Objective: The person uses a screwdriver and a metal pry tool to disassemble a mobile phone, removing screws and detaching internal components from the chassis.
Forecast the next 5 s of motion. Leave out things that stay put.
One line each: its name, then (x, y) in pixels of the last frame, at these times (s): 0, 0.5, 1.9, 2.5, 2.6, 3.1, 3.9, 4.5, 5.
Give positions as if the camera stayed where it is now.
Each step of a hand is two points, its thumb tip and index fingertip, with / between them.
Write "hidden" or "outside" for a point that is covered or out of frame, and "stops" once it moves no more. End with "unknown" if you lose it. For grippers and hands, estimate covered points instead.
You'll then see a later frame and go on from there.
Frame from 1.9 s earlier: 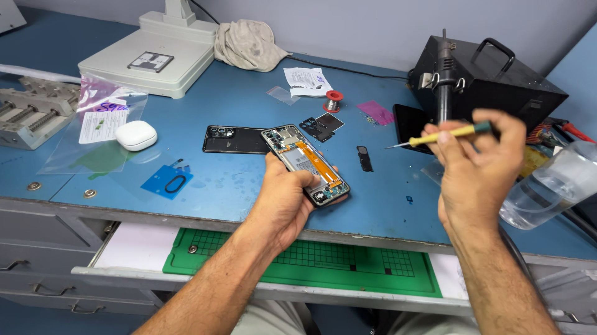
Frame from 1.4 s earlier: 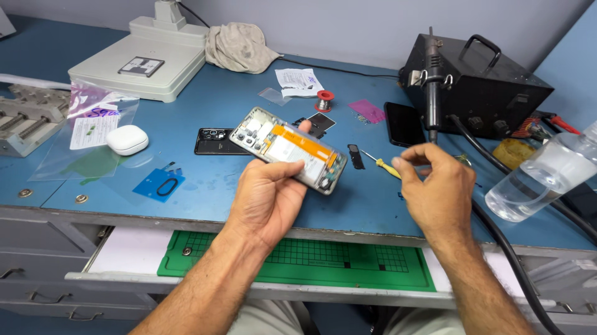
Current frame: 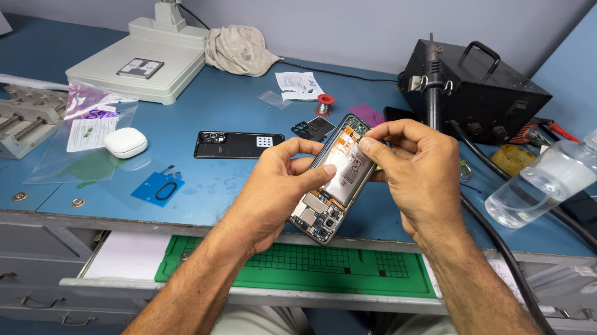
opened smartphone chassis with orange flex cable: (336, 179) (337, 181) (332, 201) (327, 208) (329, 209) (334, 209) (327, 222) (313, 211) (320, 213)
yellow screwdriver with green cap: hidden hidden hidden hidden hidden hidden hidden (386, 169) (417, 143)
left hand: (332, 167)/(331, 155) (334, 168)/(333, 156) (328, 192)/(334, 160) (335, 181)/(335, 168) (338, 185)/(339, 165) (344, 189)/(349, 157) (337, 199)/(343, 177) (316, 190)/(319, 181) (328, 186)/(328, 172)
right hand: (364, 140)/(365, 136) (363, 141)/(364, 139) (359, 166)/(354, 156) (358, 172)/(353, 159) (360, 164)/(358, 151) (349, 154)/(355, 139) (342, 168)/(345, 165) (388, 175)/(382, 158) (420, 138)/(405, 117)

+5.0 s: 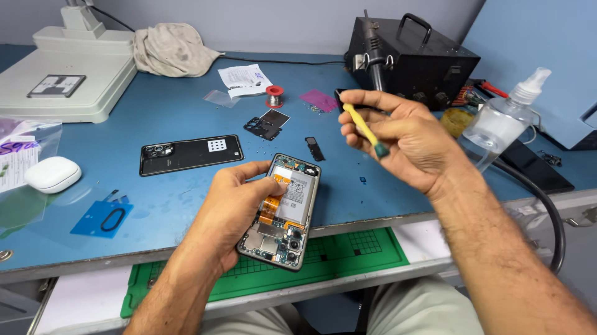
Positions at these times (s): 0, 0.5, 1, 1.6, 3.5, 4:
yellow screwdriver with green cap: (362, 127) (346, 126) (340, 146) (339, 143) (350, 150) (350, 150)
gray tool drawer: (571, 237) (571, 237) (571, 237) (571, 237) (543, 241) (512, 245)
left hand: (282, 183)/(283, 169) (282, 187)/(286, 169) (282, 191)/(285, 160) (280, 196)/(285, 159) (278, 181)/(284, 166) (274, 181)/(280, 167)
right hand: (364, 121)/(347, 102) (316, 138)/(313, 138) (307, 151)/(303, 152) (305, 152)/(301, 157) (538, 230)/(559, 248) (577, 266)/(595, 285)

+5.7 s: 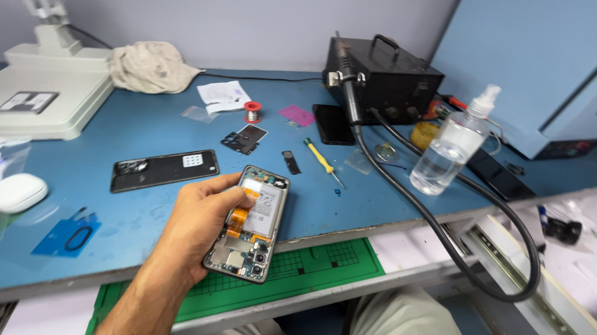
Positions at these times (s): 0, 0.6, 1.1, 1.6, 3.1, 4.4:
purple screwdriver with white cap: hidden (306, 138) (294, 153) (294, 152) hidden hidden
left hand: (250, 194)/(256, 178) (243, 205)/(256, 179) (246, 204)/(255, 177) (248, 206)/(253, 174) (245, 210)/(247, 176) (247, 201)/(248, 175)

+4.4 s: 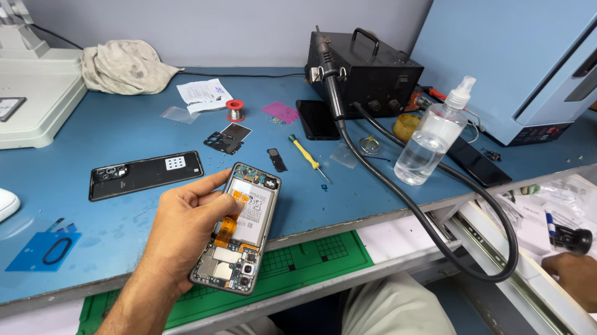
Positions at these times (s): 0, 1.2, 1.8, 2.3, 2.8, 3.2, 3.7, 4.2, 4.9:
metal pry tool: hidden hidden hidden hidden hidden (369, 117) (296, 134) (292, 156) (268, 225)
right hand: (528, 288)/(536, 272) (521, 268)/(530, 257) (531, 263)/(541, 264) unknown

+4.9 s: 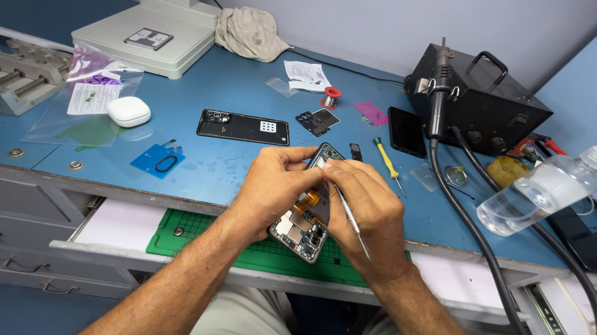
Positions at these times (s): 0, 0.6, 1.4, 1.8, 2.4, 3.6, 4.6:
opened smartphone chassis with orange flex cable: (310, 203) (309, 205) (310, 205) (310, 204) (314, 191) (325, 166) (327, 172)
metal pry tool: (347, 209) (340, 214) (339, 215) (341, 212) (430, 151) (443, 131) (453, 127)
left hand: (323, 173)/(329, 154) (325, 172)/(327, 161) (324, 171)/(327, 165) (324, 173)/(326, 166) (319, 168)/(324, 137) (327, 156)/(343, 99) (337, 163)/(352, 113)
right hand: (329, 180)/(328, 166) (326, 186)/(325, 171) (327, 186)/(324, 168) (328, 185)/(326, 168) (374, 140)/(373, 139) (361, 134)/(363, 127) (364, 145)/(366, 140)

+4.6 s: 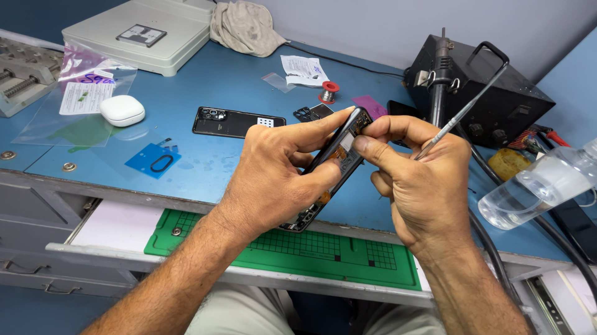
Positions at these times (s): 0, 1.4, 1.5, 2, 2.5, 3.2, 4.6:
opened smartphone chassis with orange flex cable: (326, 169) (327, 173) (327, 173) (328, 180) (326, 184) (327, 190) (324, 189)
metal pry tool: (455, 121) (453, 121) (449, 121) (434, 126) (412, 128) (447, 107) (436, 119)
left hand: (336, 160)/(351, 109) (339, 160)/(351, 113) (337, 163)/(351, 112) (334, 158)/(337, 114) (334, 158)/(337, 120) (333, 163)/(343, 129) (330, 161)/(336, 126)
right hand: (364, 141)/(366, 136) (360, 145)/(364, 139) (359, 145)/(363, 140) (356, 143)/(358, 128) (355, 146)/(353, 137) (414, 100)/(394, 105) (391, 119)/(376, 120)

